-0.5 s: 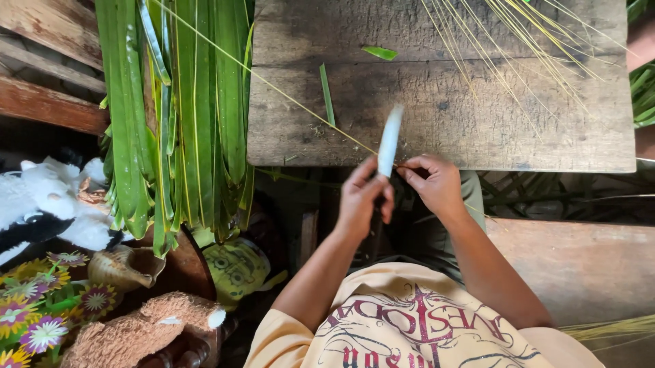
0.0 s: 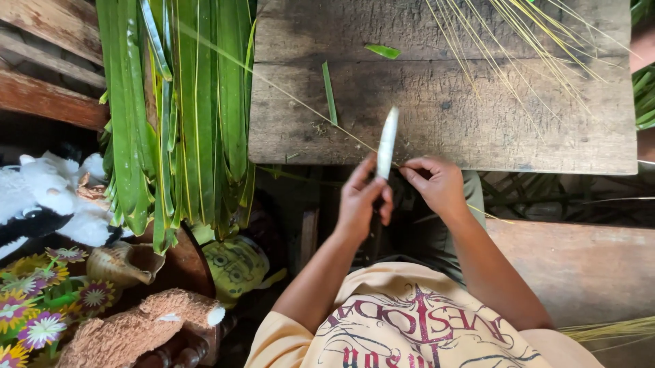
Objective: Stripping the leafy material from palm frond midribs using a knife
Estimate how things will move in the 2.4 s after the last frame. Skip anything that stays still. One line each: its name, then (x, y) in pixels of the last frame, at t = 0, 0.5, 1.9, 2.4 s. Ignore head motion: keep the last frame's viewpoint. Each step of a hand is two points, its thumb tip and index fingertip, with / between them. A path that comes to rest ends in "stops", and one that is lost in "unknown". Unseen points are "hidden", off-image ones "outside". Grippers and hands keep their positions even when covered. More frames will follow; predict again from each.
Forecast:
knife with black handle: (383, 178) (364, 167) (371, 168) (352, 170)
thin palm frond midrib: (343, 131) (344, 130) (358, 137) (404, 109)
left hand: (381, 180)/(374, 154) (366, 165)/(357, 140) (373, 166)/(362, 143) (355, 172)/(333, 148)
right hand: (405, 170)/(404, 165) (402, 169)/(401, 162) (397, 166)/(395, 161) (412, 139)/(410, 137)

